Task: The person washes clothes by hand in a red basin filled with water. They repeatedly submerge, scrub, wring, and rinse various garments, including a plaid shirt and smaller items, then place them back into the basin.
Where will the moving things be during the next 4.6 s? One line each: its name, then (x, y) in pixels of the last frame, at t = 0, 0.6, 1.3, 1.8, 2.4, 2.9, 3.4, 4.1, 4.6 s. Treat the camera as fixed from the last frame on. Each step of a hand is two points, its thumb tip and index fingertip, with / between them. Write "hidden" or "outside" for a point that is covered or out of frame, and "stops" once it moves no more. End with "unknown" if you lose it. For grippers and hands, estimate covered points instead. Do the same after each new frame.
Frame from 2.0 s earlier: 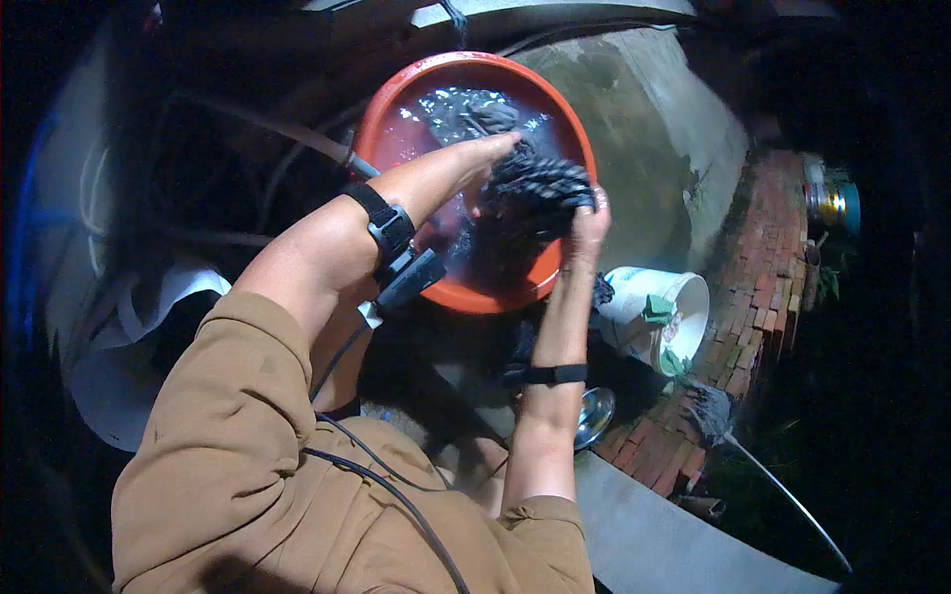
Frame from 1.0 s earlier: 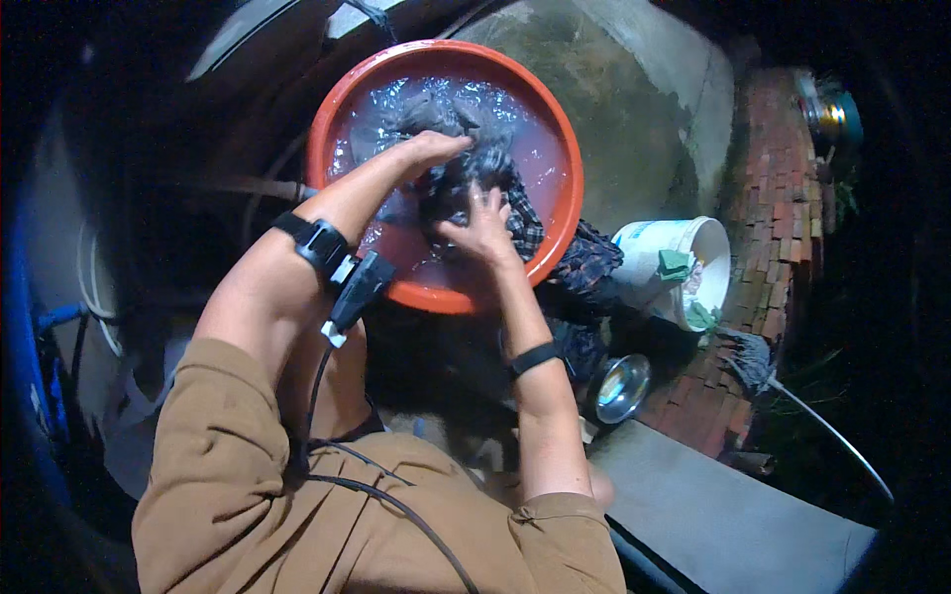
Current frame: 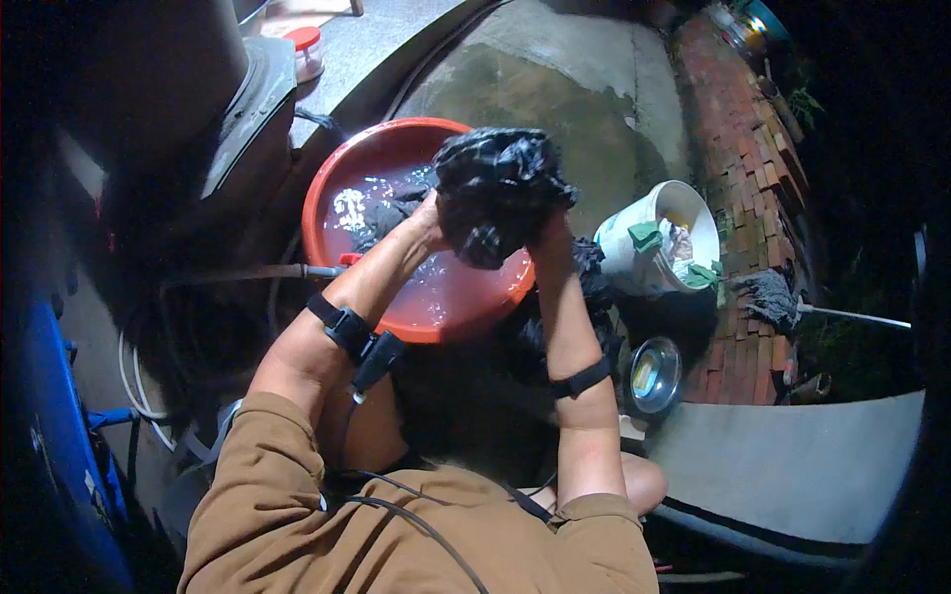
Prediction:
dark plaid shirt: (499, 193) (466, 268) (469, 247) (616, 239) (561, 275) stops
gray garment: (389, 214) (389, 214) (389, 214) (389, 214) (389, 214) (419, 228) (456, 203) (435, 236) (426, 191)
left hand: (473, 171)/(496, 186) (483, 234)/(475, 243) (460, 196)/(452, 209) (567, 212)/(588, 235) (466, 215)/(432, 170) (441, 199)/(443, 194) (450, 165)/(463, 160) (437, 197)/(428, 205) (460, 159)/(476, 164)
right hand: (525, 191)/(523, 176) (460, 292)/(480, 229) (474, 253)/(481, 235) (618, 260)/(632, 231) (549, 301)/(572, 275) (539, 303)/(549, 283) (474, 226)/(479, 205) (464, 243)/(467, 225) (456, 179)/(465, 166)

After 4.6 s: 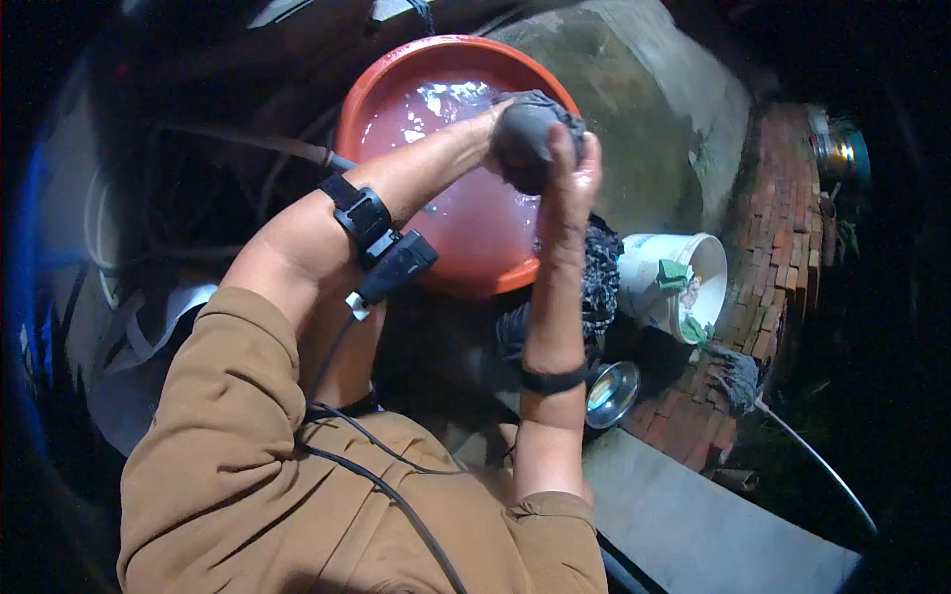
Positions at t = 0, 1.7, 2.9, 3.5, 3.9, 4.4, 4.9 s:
gray garment: (532, 140) (532, 180) (492, 173) (474, 179) (622, 134) (514, 204) (488, 171)
left hand: (556, 117)/(566, 129) (561, 140)/(555, 144) (468, 75)/(463, 60) (432, 158)/(425, 143) (555, 9)/outside (494, 166)/(508, 160) (469, 216)/(477, 186)
right hand: (552, 138)/(561, 128) (547, 179)/(550, 167) (616, 213)/(624, 203) (518, 220)/(532, 206) (731, 177)/(742, 158) (566, 241)/(570, 230) (478, 232)/(494, 203)

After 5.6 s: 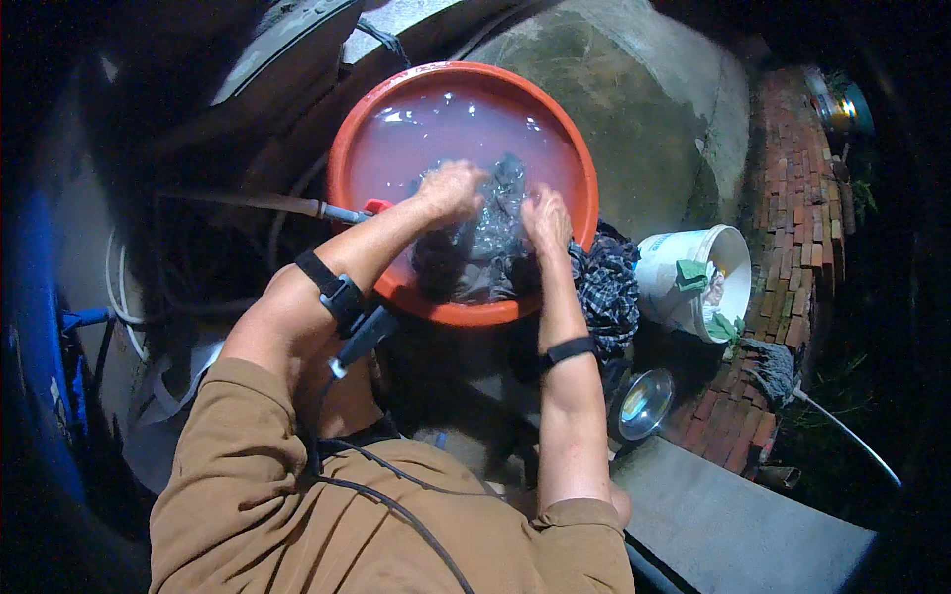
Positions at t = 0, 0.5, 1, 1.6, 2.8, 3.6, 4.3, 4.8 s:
gray garment: (478, 232) (475, 242) (480, 226) (520, 167) (491, 213) (496, 233) (671, 52) (554, 222)
left hand: (477, 213)/(478, 198) (418, 182)/(419, 177) (461, 190)/(451, 188) (434, 56)/(441, 57) (443, 209)/(439, 197) (513, 199)/(493, 188) (539, 184)/(511, 102) (491, 126)/(469, 99)
right hand: (517, 209)/(529, 200) (555, 209)/(563, 195) (550, 163)/(549, 156) (705, 168)/(706, 157) (499, 244)/(507, 233) (533, 205)/(532, 190) unknown

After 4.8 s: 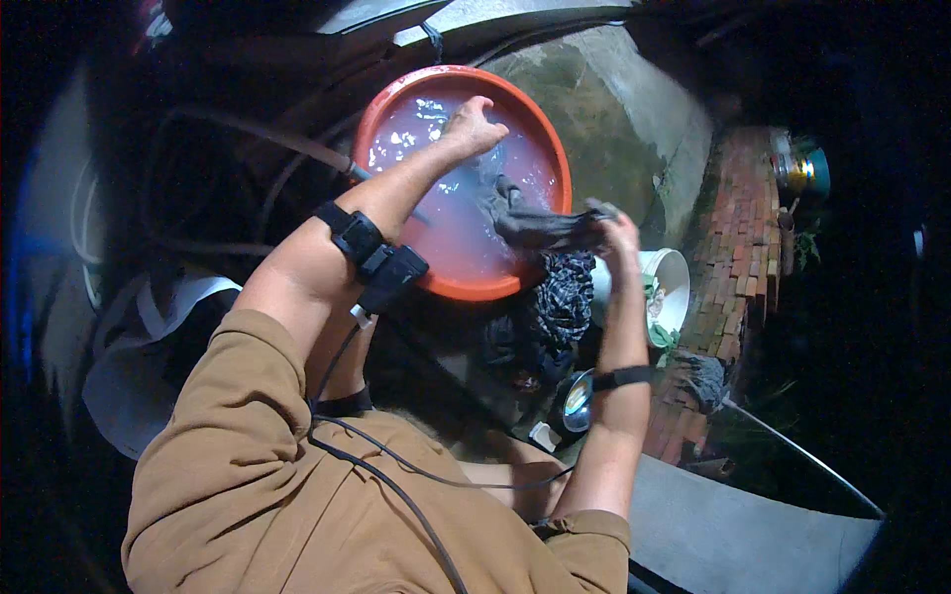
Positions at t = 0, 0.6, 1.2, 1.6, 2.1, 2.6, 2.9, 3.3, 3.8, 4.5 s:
gray garment: (532, 223) (533, 227) (645, 294) (635, 293) (639, 329) (590, 341) (653, 355) (628, 350) (616, 338) (586, 331)
hose with red valve: (354, 171) (354, 171) (354, 171) (354, 171) (354, 171) (354, 171) (354, 171) (354, 171) (354, 171) (402, 145)
left hand: (503, 131)/(487, 104) (534, 165)/(531, 155) (545, 194)/(556, 243) (580, 224)/(580, 263) (575, 281)/(553, 306) (518, 339)/(546, 284) (581, 242)/(558, 267) (556, 348)/(558, 315) (537, 315)/(562, 264) (385, 160)/(379, 146)
right hand: (596, 217)/(597, 207) (479, 243)/(484, 230) (631, 292)/(624, 245) (622, 267)/(598, 242) (606, 272)/(585, 258) (559, 289)/(552, 291) (630, 321)/(620, 311) (582, 284)/(583, 286) (604, 304)/(598, 308) (422, 270)/(421, 266)

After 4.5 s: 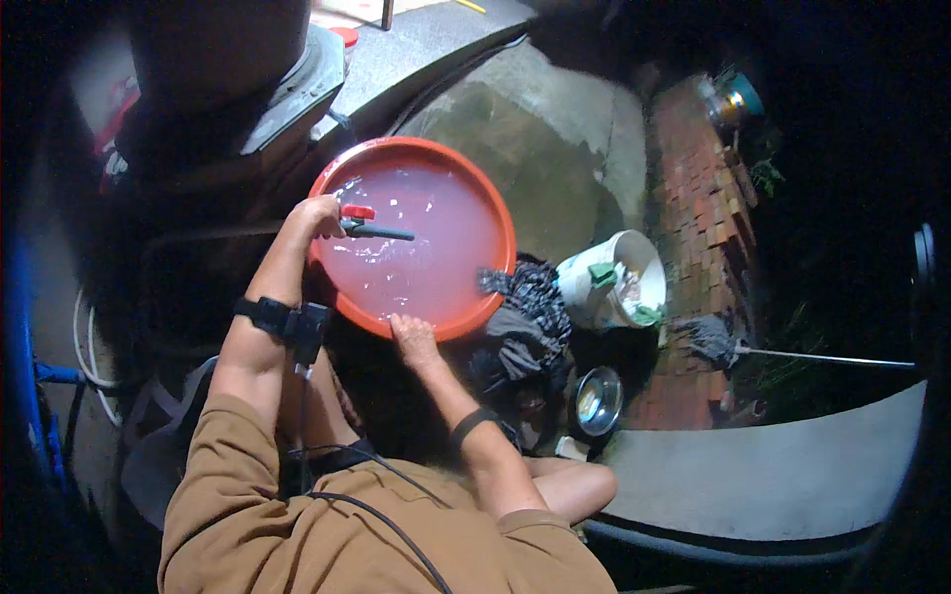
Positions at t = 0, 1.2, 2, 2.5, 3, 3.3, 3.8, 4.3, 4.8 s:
red plastic basin: (412, 238) (435, 206) (436, 209) (475, 161) (554, 184) (561, 209) (498, 167) (423, 236) (402, 241)
hose with red valve: (345, 226) (343, 136) (350, 135) (341, 126) (343, 142) (340, 137) (331, 130) (343, 145) (332, 218)
left hand: (337, 243)/(329, 233) (335, 152)/(320, 136) (337, 153)/(324, 137) (332, 148)/(319, 130) (340, 157)/(326, 143) (336, 152)/(322, 138) (327, 143)/(310, 128) (339, 161)/(327, 146) (322, 223)/(318, 213)
right hand: (400, 330)/(397, 327) (424, 257)/(419, 231) (414, 268)/(413, 244) (525, 156)/(523, 149) (618, 187)/(616, 193) (629, 231)/(623, 235) (548, 170)/(556, 173) (436, 316)/(442, 320) (351, 339)/(364, 322)

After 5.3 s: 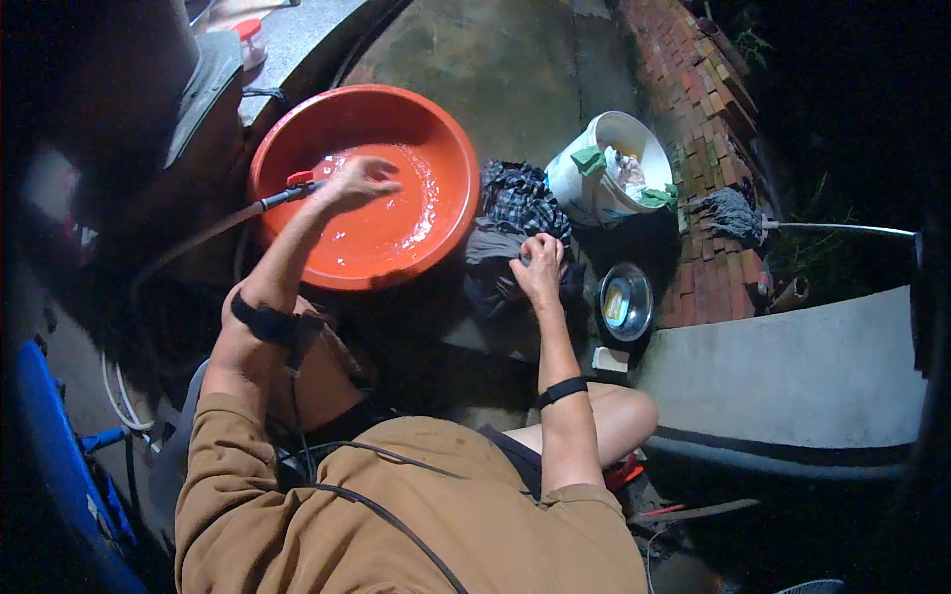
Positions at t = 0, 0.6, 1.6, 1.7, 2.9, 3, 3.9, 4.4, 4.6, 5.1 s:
gray garment: (502, 249) (595, 400) (640, 433) (635, 425) (660, 429) (618, 381) (553, 252) (625, 268) (638, 255) (547, 241)
left hand: (396, 188)/(390, 172) (502, 235)/(522, 265) (576, 287)/(609, 312) (579, 281)/(612, 307) (456, 306)/(473, 318) (497, 299)/(511, 304) (492, 305)/(486, 271) (546, 221)/(555, 218) (527, 189)/(573, 238) (504, 309)/(501, 293)
right hand: (514, 260)/(528, 249) (579, 393)/(575, 341) (513, 287)/(479, 273) (510, 289)/(473, 276) (560, 308)/(574, 298) (575, 266)/(583, 248) (493, 250)/(513, 226) (576, 244)/(583, 238) (586, 238)/(594, 225) (491, 251)/(500, 246)

